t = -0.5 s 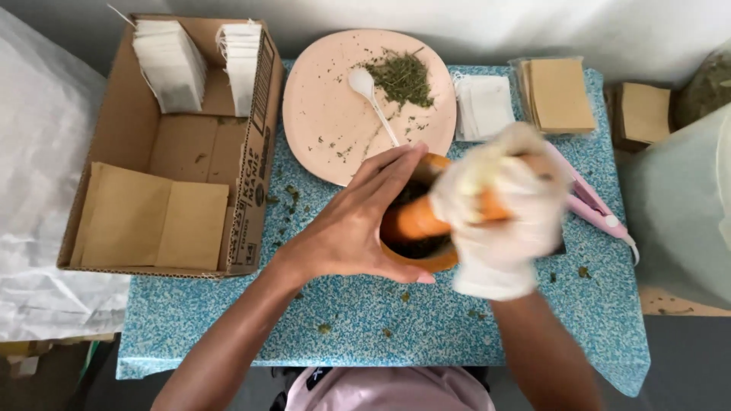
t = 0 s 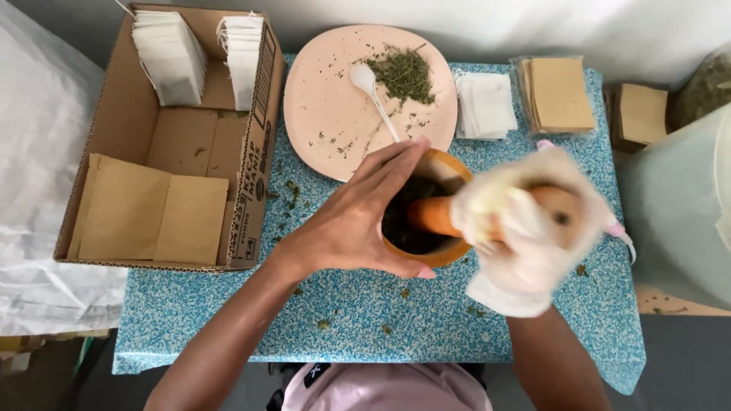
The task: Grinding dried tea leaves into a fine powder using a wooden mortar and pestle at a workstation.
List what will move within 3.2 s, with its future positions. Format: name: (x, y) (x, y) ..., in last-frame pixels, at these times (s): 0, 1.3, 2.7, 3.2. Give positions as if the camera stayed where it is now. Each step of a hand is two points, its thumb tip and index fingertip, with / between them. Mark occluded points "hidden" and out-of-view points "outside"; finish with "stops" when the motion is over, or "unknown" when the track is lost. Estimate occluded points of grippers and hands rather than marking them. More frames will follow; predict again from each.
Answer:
wooden pestle: (485, 216) (461, 211) (496, 212) (469, 206)
right hand: (546, 202)/(528, 215) (478, 171)/(475, 174) (517, 173)/(496, 189) (486, 165)/(481, 176)

